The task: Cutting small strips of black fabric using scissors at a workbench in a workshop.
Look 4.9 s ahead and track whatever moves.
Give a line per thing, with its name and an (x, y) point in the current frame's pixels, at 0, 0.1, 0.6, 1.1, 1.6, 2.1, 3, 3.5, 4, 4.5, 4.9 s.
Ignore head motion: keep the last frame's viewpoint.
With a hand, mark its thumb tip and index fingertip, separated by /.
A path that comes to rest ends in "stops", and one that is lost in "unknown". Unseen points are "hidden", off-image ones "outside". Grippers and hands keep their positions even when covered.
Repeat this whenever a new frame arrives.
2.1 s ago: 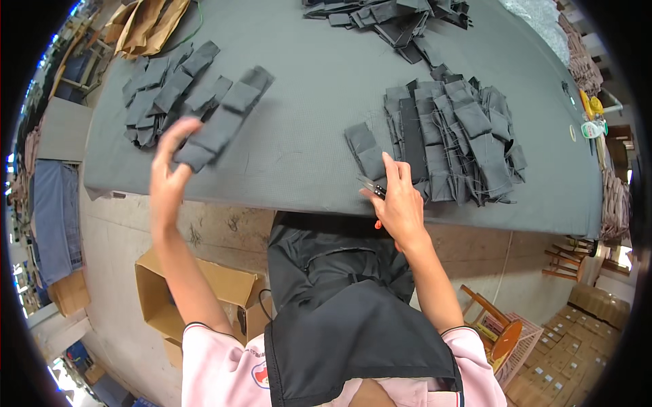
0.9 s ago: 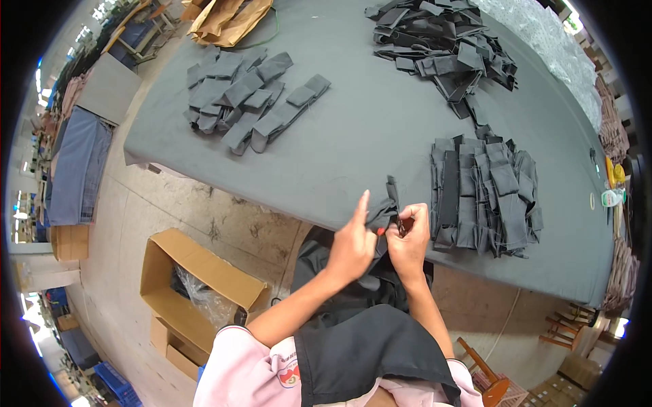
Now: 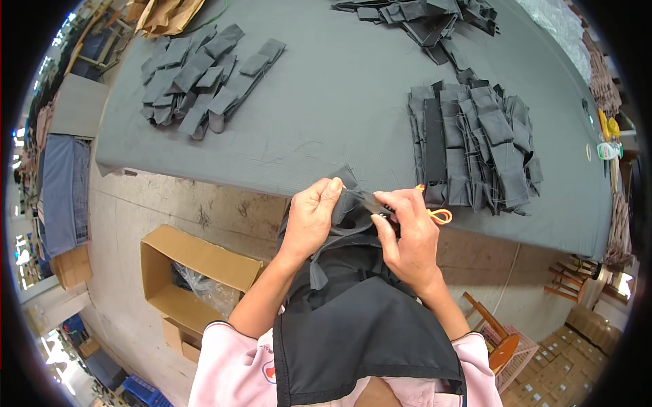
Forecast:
dark gray folded fabric strip: (343, 214) (345, 214) (347, 218) (338, 246) (334, 255) (335, 257) (369, 201) (346, 196) (356, 194) (356, 192) (332, 187)
black thread snips with orange cord: (379, 209) (373, 209) (375, 210) (369, 231) (362, 244) (361, 247) (380, 236) (393, 221) (379, 227) (377, 225) (393, 214)
left hand: (338, 181)/(345, 197) (341, 179)/(343, 196) (343, 183)/(343, 201) (354, 206)/(352, 230) (363, 219)/(362, 240) (365, 220)/(362, 241) (360, 223)/(362, 195) (347, 230)/(334, 193) (347, 231)/(343, 194) (345, 231)/(340, 196) (343, 216)/(341, 188)
right hand: (375, 217)/(382, 195) (372, 218)/(377, 195) (373, 216)/(381, 200) (380, 232)/(377, 219) (375, 250)/(372, 236) (371, 254)/(364, 241) (370, 230)/(370, 225) (377, 228)/(386, 204) (382, 234)/(381, 217) (382, 233)/(381, 219) (382, 218)/(392, 197)

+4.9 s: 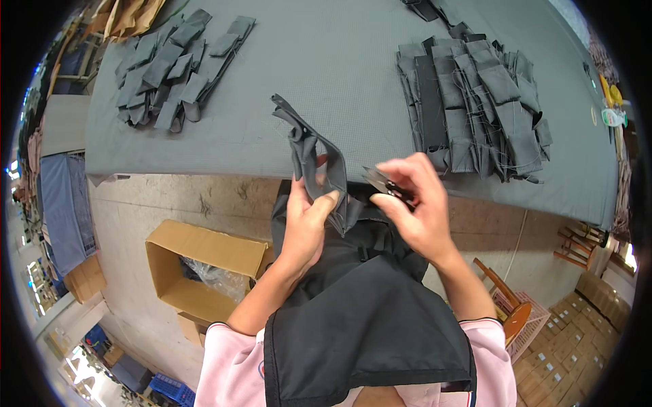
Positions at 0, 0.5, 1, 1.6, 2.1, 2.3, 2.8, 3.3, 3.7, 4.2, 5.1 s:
dark gray folded fabric strip: (319, 163) (315, 159) (311, 162) (310, 160) (311, 160) (311, 162) (324, 171) (336, 180) (336, 181) (336, 175) (339, 195)
black thread snips with orange cord: (388, 187) (364, 207) (353, 220) (360, 201) (354, 203) (391, 198) (378, 197) (349, 212) (339, 215) (364, 210) (387, 184)
left hand: (334, 193)/(330, 162) (296, 156)/(339, 148) (292, 160)/(331, 148) (297, 167)/(333, 156) (297, 171)/(328, 160) (294, 167)/(324, 156) (302, 174)/(331, 168) (326, 185)/(355, 173) (324, 197)/(356, 189) (317, 184)/(329, 187) (337, 187)/(349, 181)
right hand: (375, 193)/(384, 169) (345, 220)/(362, 197) (352, 227)/(355, 212) (356, 205)/(363, 189) (353, 206)/(360, 193) (381, 201)/(393, 187) (368, 200)/(376, 188) (345, 215)/(351, 199) (337, 217)/(345, 205) (344, 213)/(354, 187) (386, 187)/(388, 173)

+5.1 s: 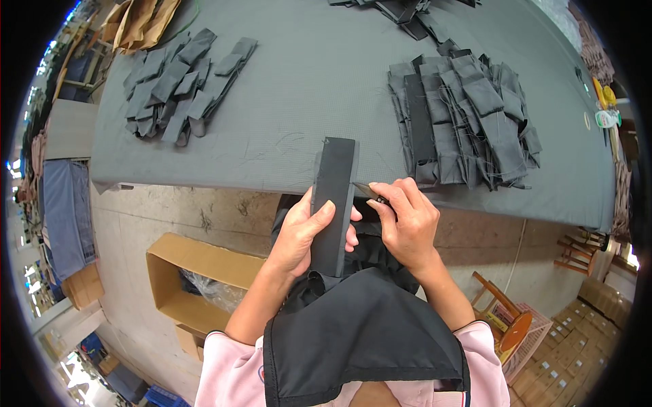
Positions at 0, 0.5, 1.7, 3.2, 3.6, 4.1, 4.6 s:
dark gray folded fabric strip: (333, 207) (335, 207) (329, 212) (338, 234) (334, 243) (341, 253) (334, 256)
black thread snips with orange cord: (378, 196) (378, 199) (381, 213) (389, 189) (408, 192) (388, 206) (401, 200)
left hand: (331, 198)/(342, 194) (344, 208)/(345, 198) (342, 228)/(343, 201) (347, 197)/(363, 189) (345, 203)/(363, 193) (357, 218)/(378, 210) (363, 219)/(375, 203)
right hand: (377, 199)/(379, 185) (377, 203)/(380, 190) (376, 216)/(380, 200) (395, 194)/(391, 177) (402, 195)/(404, 178) (405, 205)/(391, 192) (410, 204)/(404, 188)

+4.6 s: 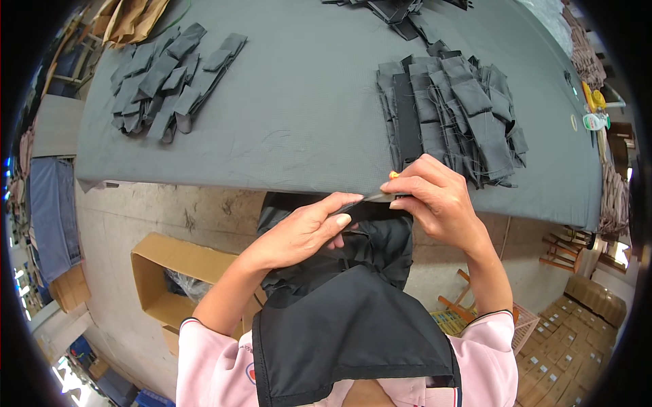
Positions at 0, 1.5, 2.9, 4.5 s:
dark gray folded fabric strip: (321, 254) (321, 215) (325, 231) (330, 236)
black thread snips with orange cord: (388, 197) (378, 201) (363, 205) (367, 217)
left hand: (350, 217)/(361, 201) (327, 198)/(333, 192) (328, 207)/(348, 205) (339, 216)/(349, 211)
right hand: (397, 201)/(391, 186) (367, 201)/(375, 185) (361, 211)/(365, 196) (368, 225)/(368, 208)

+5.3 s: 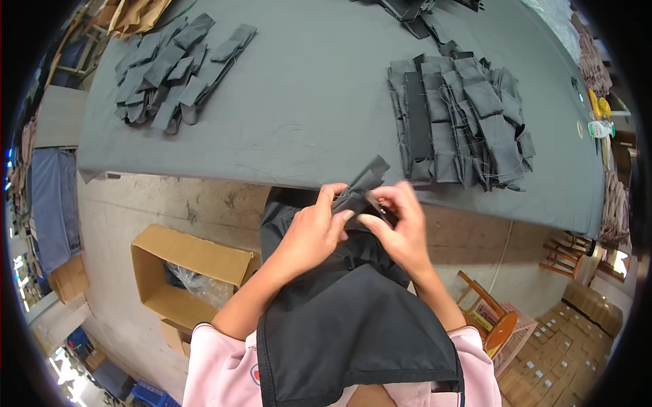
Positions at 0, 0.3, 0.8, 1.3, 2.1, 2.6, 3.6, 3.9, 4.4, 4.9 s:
dark gray folded fabric strip: (347, 207) (338, 210) (336, 210) (334, 197) (322, 196) (325, 199) (330, 204) (333, 206) (338, 209) (302, 166)
black thread snips with orange cord: (380, 209) (356, 232) (376, 203) (364, 220) (362, 220) (371, 188) (351, 191) (351, 191) (361, 196) (354, 228)
left hand: (349, 212)/(342, 191) (346, 204)/(344, 200) (342, 213)/(343, 196) (323, 198)/(336, 184) (322, 186)/(330, 185) (326, 192)/(332, 190) (335, 205)/(336, 191) (339, 207)/(339, 194) (343, 211)/(343, 200) (290, 144)/(302, 148)
right hand: (368, 210)/(373, 199) (354, 220)/(356, 208) (363, 211)/(373, 187) (366, 225)/(369, 212) (363, 225)/(368, 212) (370, 193)/(377, 181) (359, 200)/(357, 180) (357, 202)/(354, 180) (361, 204)/(360, 187) (351, 233)/(357, 218)

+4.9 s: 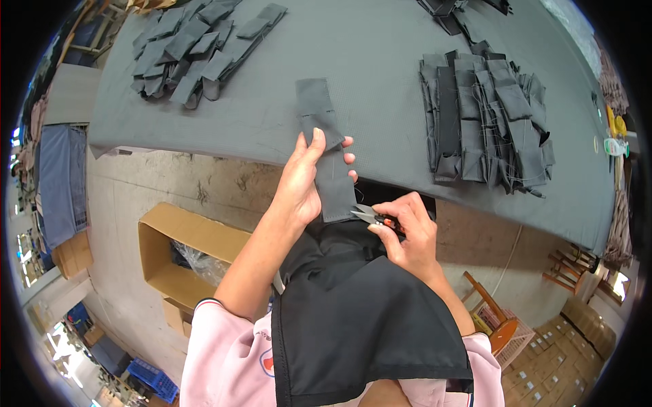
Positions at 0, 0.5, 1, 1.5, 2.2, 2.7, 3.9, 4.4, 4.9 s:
dark gray folded fabric strip: (328, 151) (320, 151) (313, 151) (325, 146) (337, 156) (337, 151) (341, 153) (344, 153) (346, 157)
black thread snips with orange cord: (377, 219) (379, 225) (372, 224) (372, 224) (376, 225) (379, 208) (374, 209) (371, 211) (362, 212)
left hand: (318, 127)/(329, 132) (304, 123)/(320, 128) (297, 122)/(311, 126) (310, 122)/(330, 120) (323, 133)/(344, 146) (326, 131)/(340, 140) (336, 135)/(345, 138) stops
right hand: (373, 224)/(381, 209) (375, 230)/(382, 218) (371, 229)/(376, 216) (363, 230)/(356, 206) (355, 242)/(344, 237) (380, 216)/(384, 196) (378, 218)/(382, 199) (376, 222)/(378, 204) (364, 220)/(372, 205)

